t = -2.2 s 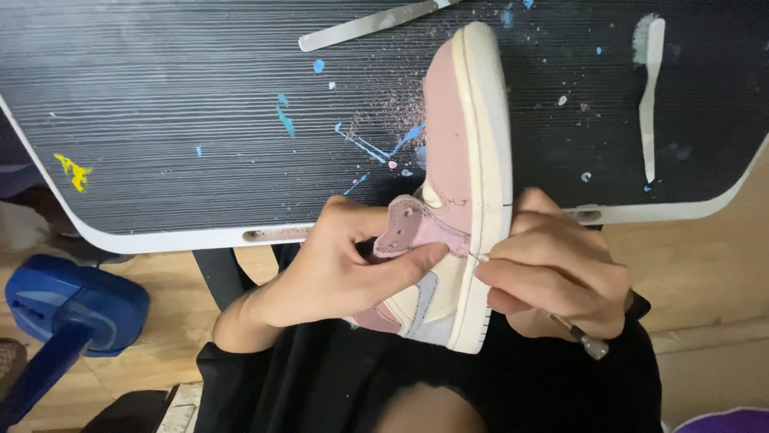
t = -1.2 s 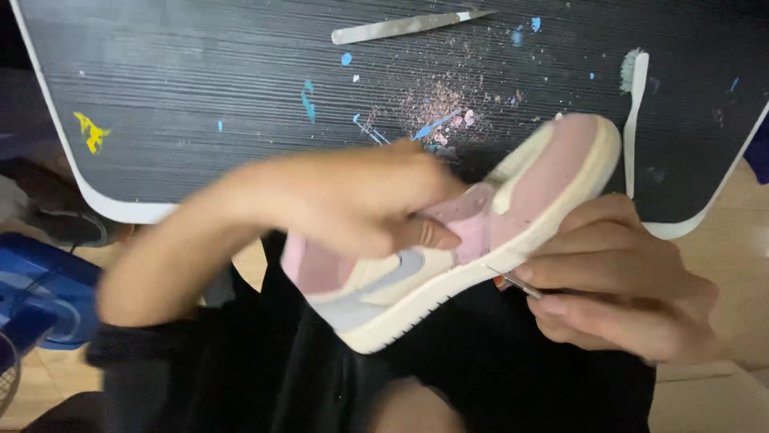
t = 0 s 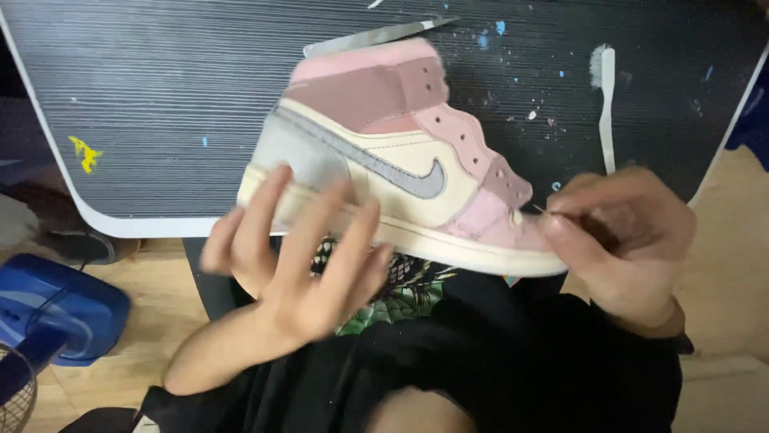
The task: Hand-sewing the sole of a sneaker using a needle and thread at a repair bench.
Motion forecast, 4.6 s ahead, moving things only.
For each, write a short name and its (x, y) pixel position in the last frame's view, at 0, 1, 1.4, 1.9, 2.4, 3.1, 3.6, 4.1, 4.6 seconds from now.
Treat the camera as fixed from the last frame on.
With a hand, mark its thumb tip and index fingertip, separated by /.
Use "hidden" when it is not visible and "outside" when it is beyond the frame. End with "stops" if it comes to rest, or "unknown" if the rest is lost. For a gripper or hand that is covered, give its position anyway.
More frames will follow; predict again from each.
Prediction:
pink, cream and grey high-top sneaker: (402, 174) (440, 195) (431, 188) stops
thin metal sewing awl: (577, 224) (510, 270) (478, 293) (481, 290) (474, 283) (475, 281) (483, 282) stops
left hand: (387, 234)/(371, 197) (419, 187)/(424, 251) (421, 174)/(477, 145) (420, 171)/(483, 150) (423, 176)/(485, 151) (417, 169)/(486, 156) (407, 170)/(487, 159) (410, 167)/(491, 159) (423, 177)/(490, 163)
right hand: (543, 220)/(562, 207) (424, 275)/(437, 272) (425, 271)/(443, 279) (434, 266)/(449, 277) (427, 262)/(447, 266) (429, 264)/(445, 269) (435, 272)/(448, 275) (433, 272)/(446, 273) (428, 267)/(442, 271)

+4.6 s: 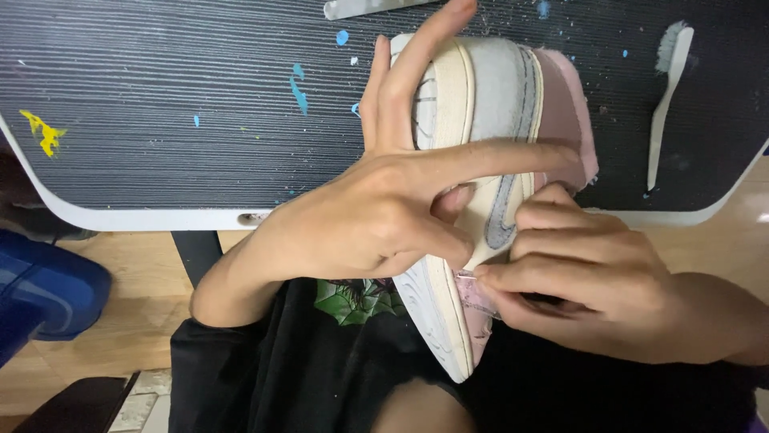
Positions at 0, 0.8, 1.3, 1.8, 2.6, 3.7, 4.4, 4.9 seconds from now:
thin metal sewing awl: (538, 300) (538, 311) (576, 306) (562, 319) (544, 317) (538, 317) (545, 317) (554, 315)
left hand: (485, 188)/(560, 167) (485, 187)/(557, 165) (484, 186)/(550, 166) (483, 175)/(547, 186) (474, 167)/(551, 153) (479, 179)/(553, 161) (482, 175)/(560, 160) (466, 173)/(562, 154)
right hand: (472, 281)/(490, 288) (479, 291)/(490, 291) (538, 326)/(515, 297) (500, 334)/(495, 300) (485, 320)/(478, 282) (476, 316)/(474, 281) (486, 316)/(479, 283) (489, 299)/(490, 288)

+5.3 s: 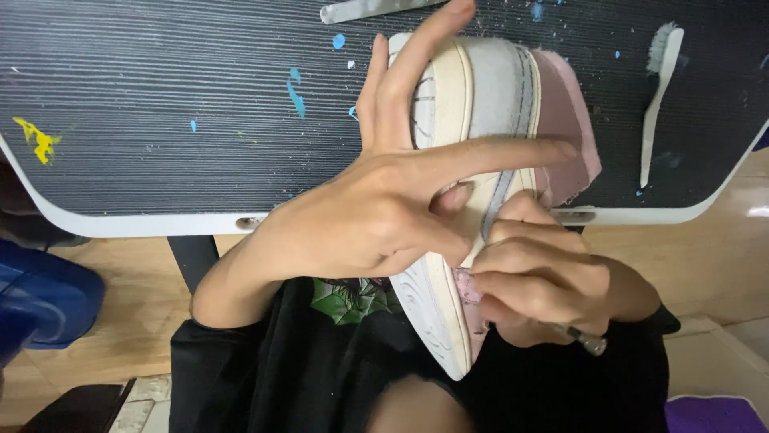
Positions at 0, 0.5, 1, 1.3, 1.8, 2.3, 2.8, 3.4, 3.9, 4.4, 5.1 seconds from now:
thin metal sewing awl: (541, 314) (538, 316) (540, 318) (547, 313) (550, 315) (549, 322) (543, 324) (547, 318) (547, 319) (547, 320) (557, 315)
left hand: (487, 187)/(555, 166) (475, 182)/(550, 159) (472, 194)/(548, 164) (489, 185)/(555, 161) (475, 170)/(550, 158) (459, 193)/(550, 163) (451, 207)/(553, 165) (490, 182)/(557, 162) (511, 192)/(560, 163) (510, 194)/(557, 158) (484, 182)/(554, 169)
right hand: (478, 308)/(476, 280) (479, 313)/(474, 282) (484, 316)/(478, 282) (485, 312)/(481, 284) (485, 316)/(482, 286) (496, 329)/(484, 297) (483, 323)/(476, 292) (491, 315)/(480, 288) (483, 311)/(479, 288) (489, 319)/(483, 289) (489, 309)/(490, 287)

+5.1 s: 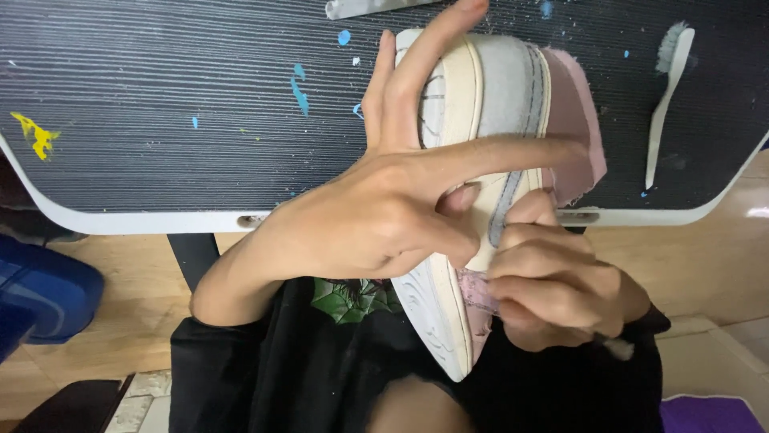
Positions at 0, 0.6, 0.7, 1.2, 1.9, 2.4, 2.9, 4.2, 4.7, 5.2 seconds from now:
left hand: (490, 183)/(561, 171) (495, 190)/(560, 170) (531, 205)/(563, 164) (488, 183)/(562, 162) (506, 202)/(561, 172) (515, 196)/(564, 161) (504, 198)/(561, 170) (487, 197)/(561, 167) (509, 195)/(564, 167) (503, 196)/(560, 166)
right hand: (493, 310)/(494, 288) (504, 323)/(496, 288) (493, 321)/(487, 289) (498, 324)/(488, 289) (485, 312)/(481, 288) (493, 325)/(484, 290) (494, 321)/(485, 286) (488, 308)/(489, 282) (493, 310)/(490, 284) (496, 313)/(491, 292)

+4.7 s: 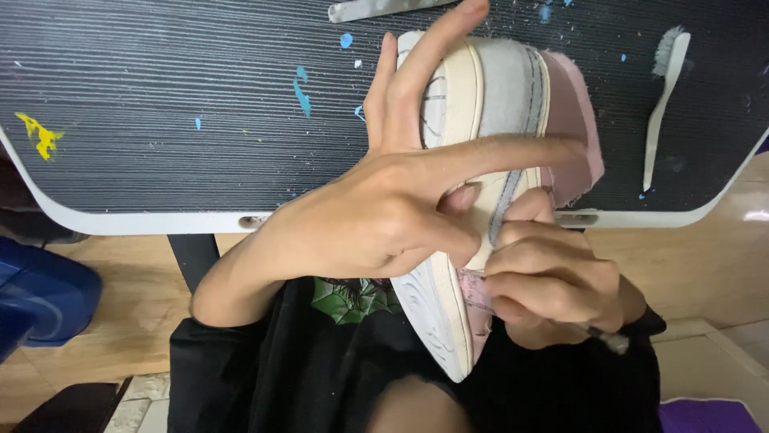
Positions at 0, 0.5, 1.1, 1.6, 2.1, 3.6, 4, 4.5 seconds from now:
thin metal sewing awl: (559, 314) (565, 317) (543, 327) (549, 324) (559, 334) (568, 337) (564, 342) (563, 343)
left hand: (510, 195)/(565, 167) (505, 196)/(560, 166) (488, 185)/(560, 163) (495, 180)/(565, 161) (468, 202)/(562, 167) (493, 180)/(561, 162) (454, 198)/(558, 162) (477, 187)/(553, 173)
right hand: (494, 309)/(491, 283) (498, 312)/(493, 292) (481, 322)/(474, 290) (492, 329)/(479, 292) (499, 326)/(493, 308) (513, 341)/(498, 312) (511, 355)/(500, 320) (509, 351)/(501, 320)

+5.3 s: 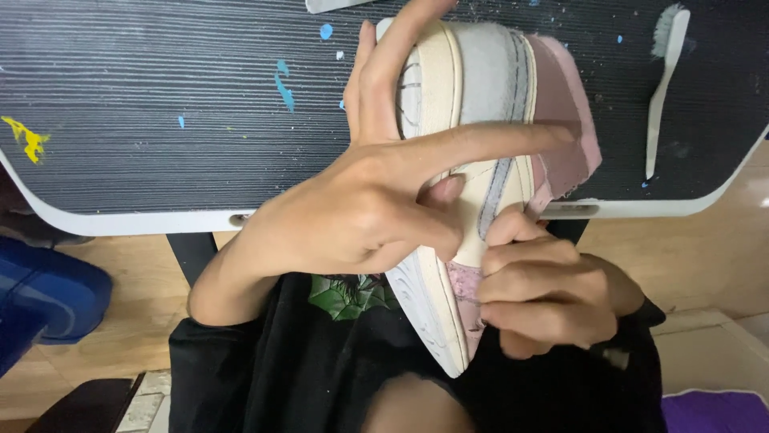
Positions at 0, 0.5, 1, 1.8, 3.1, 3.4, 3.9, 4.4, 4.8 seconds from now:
thin metal sewing awl: (555, 334) (552, 339) (550, 343) (470, 314) (464, 306) (464, 302) (464, 302) (462, 288) (524, 319)
left hand: (470, 181)/(539, 167) (443, 186)/(534, 175) (455, 183)/(476, 244) (447, 194)/(469, 247) (448, 191)/(532, 154) (443, 195)/(510, 219) (437, 199)/(534, 157) (435, 183)/(463, 240) (454, 175)/(542, 147)
right hand: (497, 351)/(485, 313) (496, 355)/(484, 313) (499, 344)/(477, 321) (487, 333)/(453, 324) (464, 320)/(458, 324) (475, 326)/(467, 325) (466, 325)/(468, 323) (473, 290)/(457, 295) (498, 317)/(474, 301)

